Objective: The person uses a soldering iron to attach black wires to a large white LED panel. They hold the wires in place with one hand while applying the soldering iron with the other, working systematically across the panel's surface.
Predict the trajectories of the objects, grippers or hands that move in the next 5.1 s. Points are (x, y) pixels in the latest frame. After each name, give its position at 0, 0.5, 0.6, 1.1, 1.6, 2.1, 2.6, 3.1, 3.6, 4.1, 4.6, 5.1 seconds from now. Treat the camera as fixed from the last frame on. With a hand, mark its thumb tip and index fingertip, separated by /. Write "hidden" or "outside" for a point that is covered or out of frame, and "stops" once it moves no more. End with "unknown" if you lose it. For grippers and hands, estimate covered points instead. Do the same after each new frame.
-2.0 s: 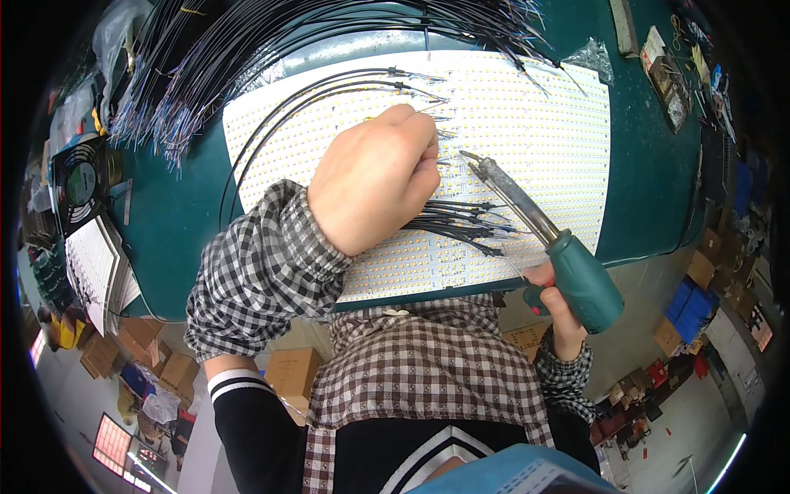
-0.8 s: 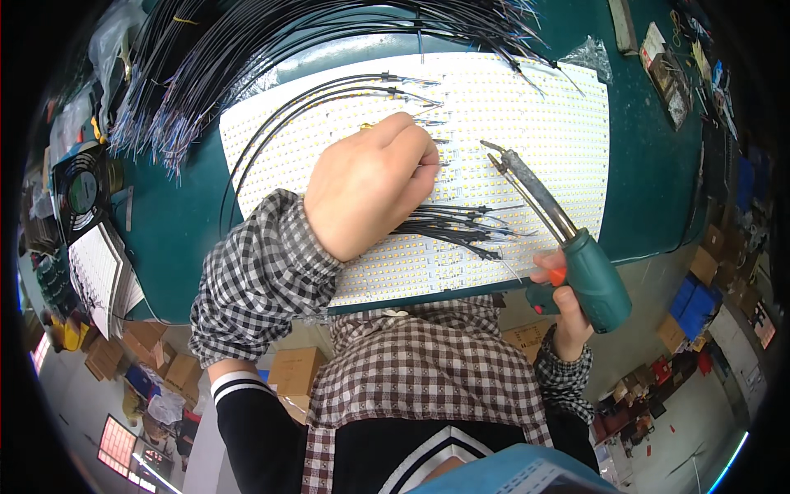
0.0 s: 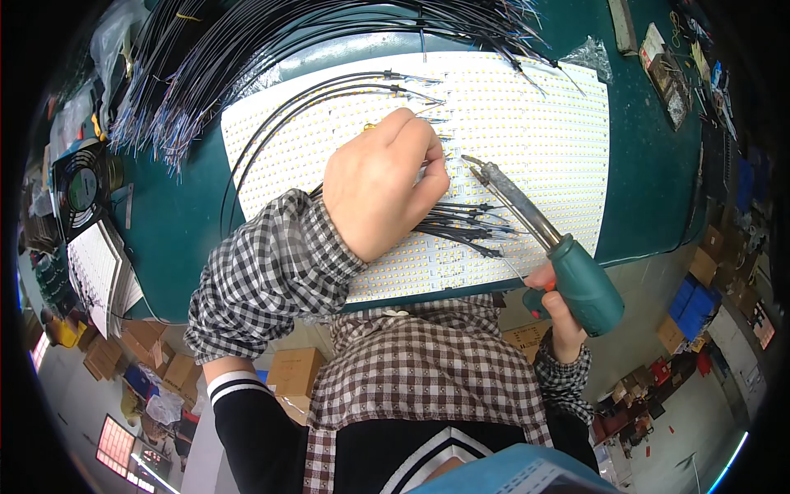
green soldering gun: (560, 251) (552, 248) (551, 248) (561, 249) (590, 245) (594, 248) (590, 249) (576, 253) (561, 258) (551, 258) (545, 256) (556, 256)
black two-core wire: hidden hidden hidden hidden (313, 215) (283, 227) (293, 223) hidden hidden hidden hidden hidden
right hand: (527, 296)/(543, 259) (519, 296)/(543, 248) (518, 296)/(542, 248) (528, 295)/(546, 253) (569, 292)/(564, 245) (569, 295)/(567, 243) (568, 299)/(565, 248) (556, 297)/(553, 250) (541, 302)/(542, 265) (517, 303)/(541, 256) (515, 300)/(539, 253) (532, 299)/(539, 260)

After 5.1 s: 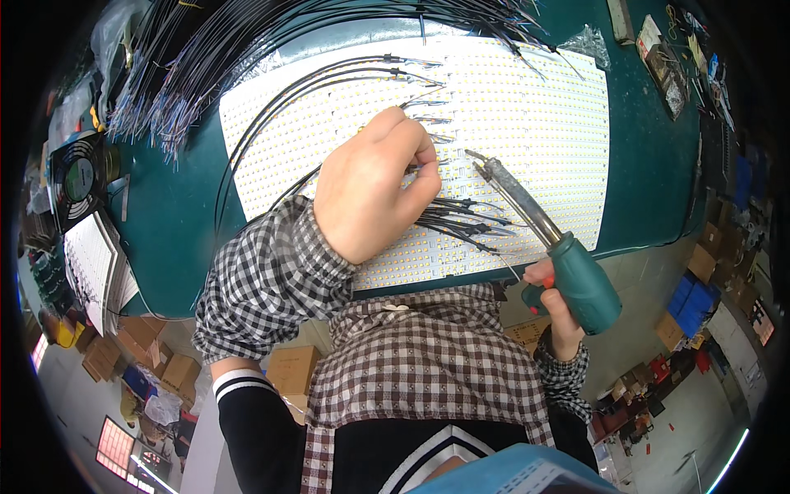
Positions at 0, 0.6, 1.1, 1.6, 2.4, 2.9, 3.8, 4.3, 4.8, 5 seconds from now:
green soldering gun: (560, 248) (569, 247) (555, 250) (551, 248) (568, 248) (584, 249) (586, 250) (578, 246) (573, 251) (568, 252)
black two-core wire: hidden hidden hidden hidden hidden (318, 209) (313, 196) (302, 205) (312, 195) (311, 194)
left hand: (423, 165)/(420, 160) (430, 162)/(424, 157) (429, 161)/(427, 156) (429, 162)/(427, 157) (428, 165)/(426, 157) (439, 219)/(440, 210) (442, 188)/(445, 174) (414, 178)/(411, 171) (422, 176)/(418, 171) (421, 174)/(417, 173)
right hand: (536, 292)/(543, 253) (551, 292)/(548, 251) (521, 296)/(547, 247) (519, 294)/(542, 246) (549, 292)/(544, 265) (561, 296)/(557, 248) (564, 297)/(560, 245) (555, 295)/(552, 244) (551, 297)/(553, 243) (548, 299)/(548, 248)

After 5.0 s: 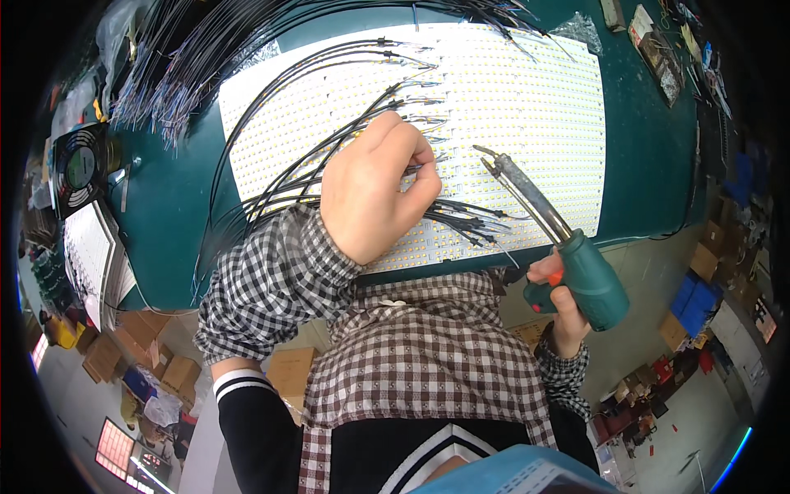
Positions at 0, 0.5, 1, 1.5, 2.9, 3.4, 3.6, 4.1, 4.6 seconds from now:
green soldering gun: (571, 245) (550, 249) (546, 247) (553, 248) (568, 247) (557, 249) (554, 250) (549, 249) (559, 248)
right hand: (552, 293)/(551, 242) (517, 295)/(540, 248) (513, 295)/(536, 248) (519, 295)/(543, 245) (535, 293)/(551, 247) (524, 298)/(548, 247) (522, 298)/(544, 248) (516, 295)/(538, 250) (524, 294)/(547, 248)

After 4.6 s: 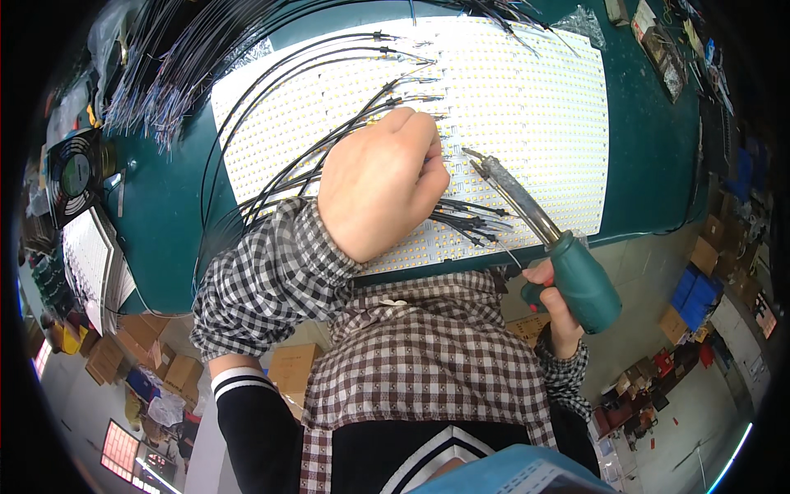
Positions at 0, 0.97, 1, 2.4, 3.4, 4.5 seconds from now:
green soldering gun: (560, 246) (600, 234) (601, 235) (575, 251) (545, 254) (578, 249)
left hand: (426, 159)/(422, 155) (424, 202)/(423, 196) (419, 202)/(419, 195) (416, 177)/(413, 171) (419, 174)/(416, 169) (424, 172)/(419, 168)
right hand: (525, 293)/(549, 246) (585, 286)/(576, 231) (585, 286)/(577, 231) (561, 302)/(550, 253) (514, 300)/(534, 251) (558, 295)/(553, 244)

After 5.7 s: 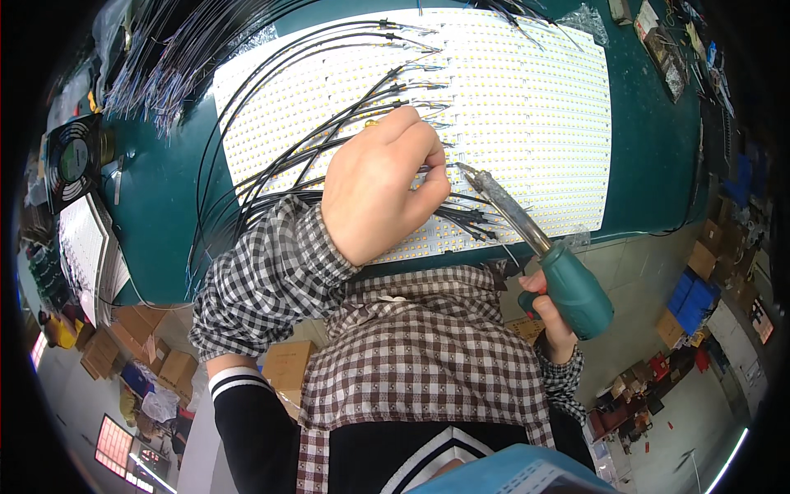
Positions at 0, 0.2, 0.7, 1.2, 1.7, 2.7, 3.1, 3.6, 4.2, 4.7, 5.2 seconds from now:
green soldering gun: (553, 257) (551, 257) (577, 259) (601, 255) (605, 251) (577, 260) (557, 265) (550, 262) (557, 262) (571, 260) (554, 265)
black two-core wire: hidden hidden hidden (323, 192) (310, 206) (315, 190) stops
right hand: (518, 301)/(540, 255) (521, 301)/(544, 253) (551, 302)/(558, 259) (582, 297)/(577, 247) (588, 297)/(579, 242) (558, 306)/(554, 253) (525, 308)/(542, 264) (517, 306)/(538, 257) (521, 305)/(540, 260) (550, 302)/(551, 250) (523, 305)/(538, 265)

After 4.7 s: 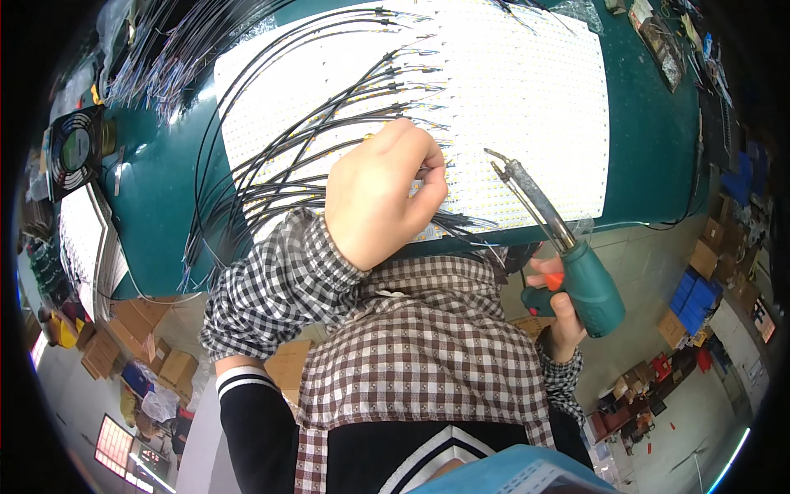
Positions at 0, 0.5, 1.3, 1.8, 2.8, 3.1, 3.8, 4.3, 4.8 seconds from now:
green soldering gun: (575, 254) (557, 260) (557, 258) (577, 257) (584, 253) (580, 257) (552, 262) (546, 264) (551, 260)
left hand: (432, 169)/(431, 166) (428, 171)/(426, 167) (426, 171)/(424, 169) (444, 200)/(451, 190) (420, 180)/(423, 178) (421, 184)/(418, 181) stops
right hand: (554, 297)/(554, 246) (526, 302)/(541, 261) (522, 301)/(541, 256) (556, 301)/(552, 251) (561, 297)/(559, 244) (558, 300)/(555, 249) (519, 307)/(539, 261) stops

